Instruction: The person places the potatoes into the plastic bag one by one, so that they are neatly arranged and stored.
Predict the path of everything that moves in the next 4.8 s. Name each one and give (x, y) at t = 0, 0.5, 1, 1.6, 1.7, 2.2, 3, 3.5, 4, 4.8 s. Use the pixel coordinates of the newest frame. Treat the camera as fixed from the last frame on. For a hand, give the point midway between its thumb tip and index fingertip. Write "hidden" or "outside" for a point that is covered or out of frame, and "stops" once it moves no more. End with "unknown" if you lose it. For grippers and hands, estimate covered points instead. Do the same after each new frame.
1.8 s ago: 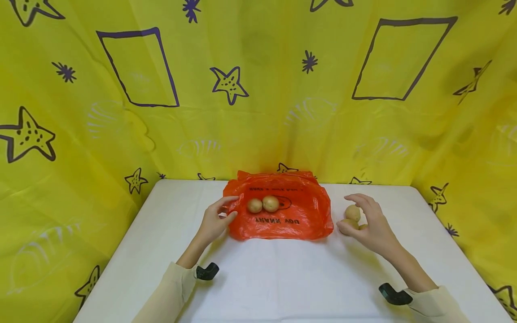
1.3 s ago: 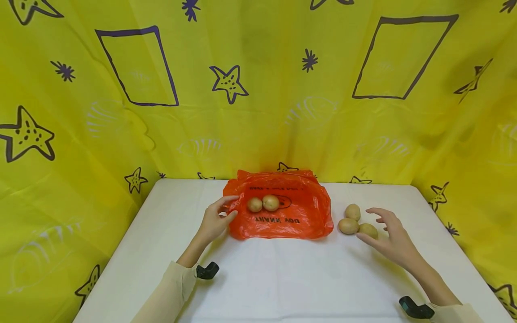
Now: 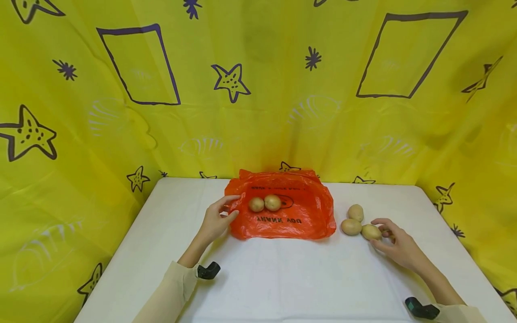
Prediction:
small tan potato: (372, 232) (372, 232) (372, 232) (373, 231) (373, 230) (374, 225) (372, 221) (363, 221) (350, 222) (331, 220)
right hand: (376, 233) (376, 234) (376, 234) (376, 233) (377, 232) (379, 225) (375, 222) (367, 222) (355, 224) (335, 223)

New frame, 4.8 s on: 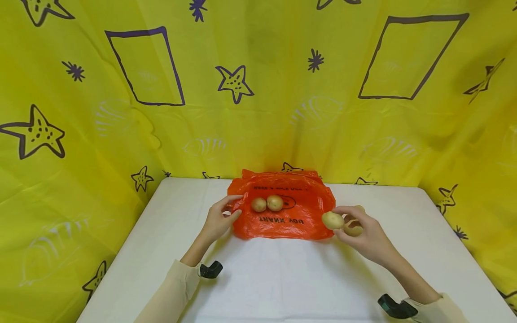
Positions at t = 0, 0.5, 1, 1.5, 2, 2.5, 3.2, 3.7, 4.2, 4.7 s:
small tan potato: (333, 220) (321, 217) (307, 213) (293, 211) (289, 207) stops
right hand: (338, 223) (327, 220) (310, 216) (297, 214) (292, 208) stops

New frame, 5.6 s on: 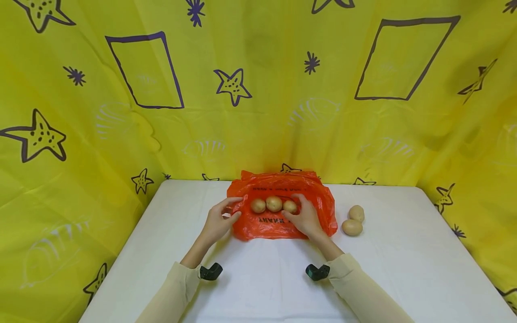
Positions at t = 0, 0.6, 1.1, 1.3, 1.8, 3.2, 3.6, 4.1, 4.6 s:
right hand: (292, 204) (291, 207) (290, 212) (289, 213) (289, 214) (310, 210) (327, 209) (343, 210) (352, 214)

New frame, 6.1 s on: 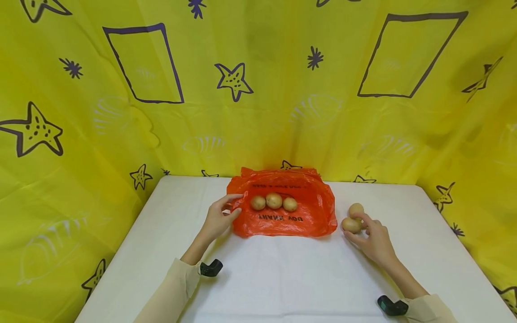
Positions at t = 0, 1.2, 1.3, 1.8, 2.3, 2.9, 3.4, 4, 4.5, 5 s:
small tan potato: (351, 225) (352, 225) (352, 225) (352, 226) (354, 227) (356, 224) (356, 223) (355, 222) (352, 221) (345, 215)
right hand: (353, 225) (353, 225) (353, 225) (353, 226) (355, 228) (358, 226) (358, 225) (357, 224) (353, 222) (346, 217)

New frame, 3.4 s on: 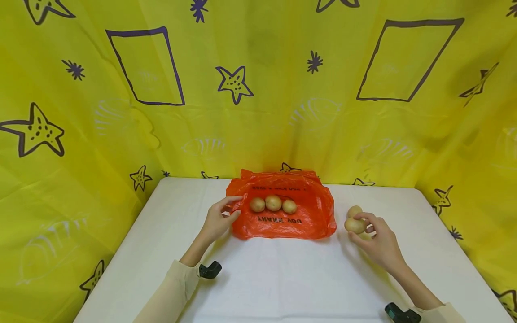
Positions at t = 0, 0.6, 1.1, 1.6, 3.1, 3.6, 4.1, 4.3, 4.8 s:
small tan potato: (355, 225) (354, 225) (351, 223) (343, 217) (291, 213) (277, 211) (268, 214) (266, 213) (262, 217)
right hand: (357, 227) (356, 226) (352, 225) (344, 220) (292, 214) (278, 212) (269, 214) (266, 215) (263, 217)

